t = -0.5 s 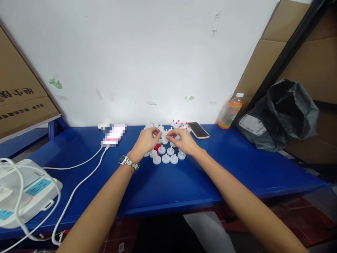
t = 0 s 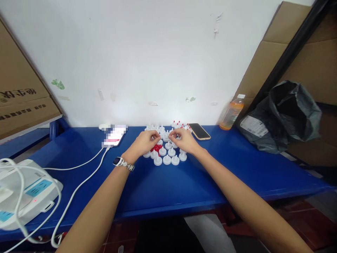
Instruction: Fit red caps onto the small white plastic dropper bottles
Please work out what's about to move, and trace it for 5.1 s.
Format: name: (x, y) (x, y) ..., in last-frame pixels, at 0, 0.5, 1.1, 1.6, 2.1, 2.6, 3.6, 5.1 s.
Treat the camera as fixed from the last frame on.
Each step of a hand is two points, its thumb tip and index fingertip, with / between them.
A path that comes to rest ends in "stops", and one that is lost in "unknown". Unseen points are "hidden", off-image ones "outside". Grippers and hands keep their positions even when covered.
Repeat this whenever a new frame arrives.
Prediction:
white plastic dropper top: hidden (174, 125) (173, 133) (169, 137) (179, 131) (165, 137) hidden hidden
small red cap: hidden (175, 121) (170, 130) (166, 133) hidden hidden hidden hidden
left hand: (160, 138)/(160, 140) (165, 138)/(165, 140) (170, 139)/(168, 134) (165, 135)/(162, 139) (156, 133)/(153, 139) (161, 137)/(161, 139) (162, 134)/(163, 136) (159, 126)/(160, 138)
right hand: (170, 137)/(170, 137) (178, 124)/(176, 125) (168, 132)/(169, 130) (166, 138)/(165, 134) (178, 130)/(177, 128) (169, 135)/(167, 135) (175, 122)/(175, 122) (166, 133)/(161, 130)

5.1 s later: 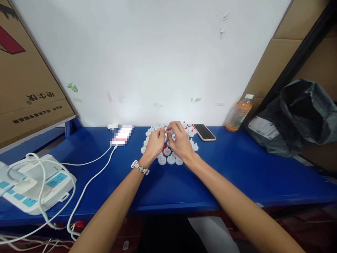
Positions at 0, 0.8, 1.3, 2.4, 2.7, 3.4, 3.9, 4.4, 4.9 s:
white plastic dropper top: (170, 136) (177, 135) (176, 135) (163, 139) hidden hidden hidden hidden hidden
left hand: (164, 127)/(165, 138) (160, 127)/(158, 134) (163, 139)/(163, 142) (158, 137)/(157, 139) (158, 140)/(159, 142) (156, 138)/(158, 138) (160, 142)/(163, 144) (156, 140)/(157, 141) (158, 137)/(161, 137)
right hand: (171, 133)/(165, 131) (178, 132)/(172, 129) (174, 132)/(175, 132) (164, 136)/(162, 139) (167, 139)/(165, 142) (170, 138)/(168, 140) stops

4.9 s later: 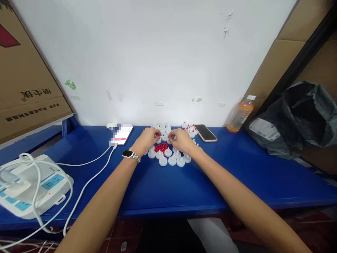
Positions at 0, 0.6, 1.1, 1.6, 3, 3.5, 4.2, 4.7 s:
white plastic dropper top: hidden hidden hidden hidden hidden (195, 132) (186, 130) (164, 140)
left hand: (159, 137)/(161, 137) (162, 133)/(162, 131) (160, 139)/(159, 134) (160, 147)/(159, 137) (166, 157)/(161, 153) (181, 136)/(176, 139) (182, 129)/(179, 132) (160, 138)/(159, 144)
right hand: (171, 138)/(169, 140) (175, 136)/(175, 133) (169, 152)/(170, 141) (170, 154)/(169, 145) (175, 141)/(174, 142) (196, 131)/(194, 130) (188, 128)/(185, 126) (163, 142)/(159, 137)

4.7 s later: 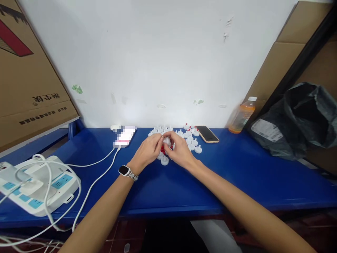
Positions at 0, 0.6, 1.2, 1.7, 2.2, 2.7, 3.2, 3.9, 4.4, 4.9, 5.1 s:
white plastic dropper top: (167, 141) (180, 137) (182, 127) (175, 130) hidden hidden hidden hidden hidden hidden hidden
white plastic dropper top: hidden hidden hidden hidden (196, 130) (189, 134) (176, 140) (186, 128) (181, 127) hidden hidden
small red cap: hidden hidden hidden hidden (197, 126) (188, 130) hidden hidden hidden hidden hidden
left hand: (163, 139)/(162, 145) (154, 132)/(152, 141) (173, 132)/(172, 135) (173, 136)/(174, 139) (191, 130)/(187, 136) (187, 133)/(181, 135) (172, 138)/(171, 144) (173, 135)/(172, 139) (173, 137)/(172, 141) (189, 132)/(186, 135) (187, 133)/(185, 136)
right hand: (166, 143)/(163, 138) (181, 138)/(175, 134) (184, 126)/(183, 127) (175, 127)/(175, 129) (199, 130)/(199, 131) (189, 133)/(187, 130) (175, 143)/(172, 137) (188, 126)/(187, 126) (182, 123)/(181, 125) (192, 131)/(192, 129) (194, 132)/(194, 129)

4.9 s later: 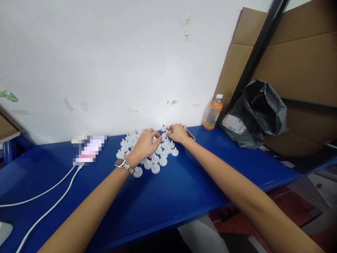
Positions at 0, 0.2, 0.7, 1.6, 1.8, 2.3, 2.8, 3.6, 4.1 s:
white plastic dropper top: (168, 133) (170, 134) (142, 149) (147, 153) (146, 153) (157, 143) (154, 132) hidden hidden
left hand: (162, 137)/(160, 141) (160, 139)/(158, 143) (138, 145)/(135, 153) (137, 141)/(135, 154) (140, 141)/(137, 155) (136, 148)/(135, 152) (146, 140)/(146, 144) (151, 141)/(150, 146) (167, 133)/(165, 137)
right hand: (169, 134)/(169, 132) (171, 135)/(171, 132) (139, 153)/(136, 150) (142, 149)/(140, 149) (140, 149)/(141, 151) (153, 143)/(154, 143) (155, 128)/(154, 129) (170, 126)/(168, 125) (173, 127)/(172, 128)

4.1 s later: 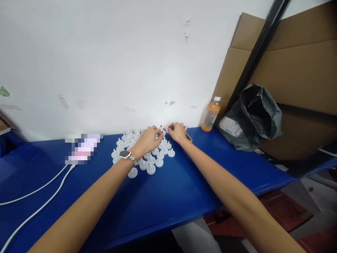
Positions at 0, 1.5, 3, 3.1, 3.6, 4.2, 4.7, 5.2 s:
white plastic dropper top: (170, 131) (142, 141) hidden hidden hidden hidden hidden hidden
white plastic dropper top: hidden hidden (162, 131) (154, 136) (140, 150) (149, 142) (118, 148) (113, 153)
small red cap: hidden hidden (161, 127) (155, 131) hidden hidden hidden hidden
left hand: (163, 134)/(161, 138) (132, 149)/(133, 153) (149, 134)/(145, 140) (145, 136)/(142, 141) (138, 151)/(137, 151) (126, 145)/(123, 153) (103, 147)/(108, 149) (105, 153)/(111, 151)
right hand: (170, 128)/(169, 129) (144, 139)/(145, 140) (161, 128)/(160, 128) (154, 133)/(152, 132) (140, 153)/(131, 149) (146, 146)/(145, 140) (121, 145)/(121, 145) (110, 149)/(113, 148)

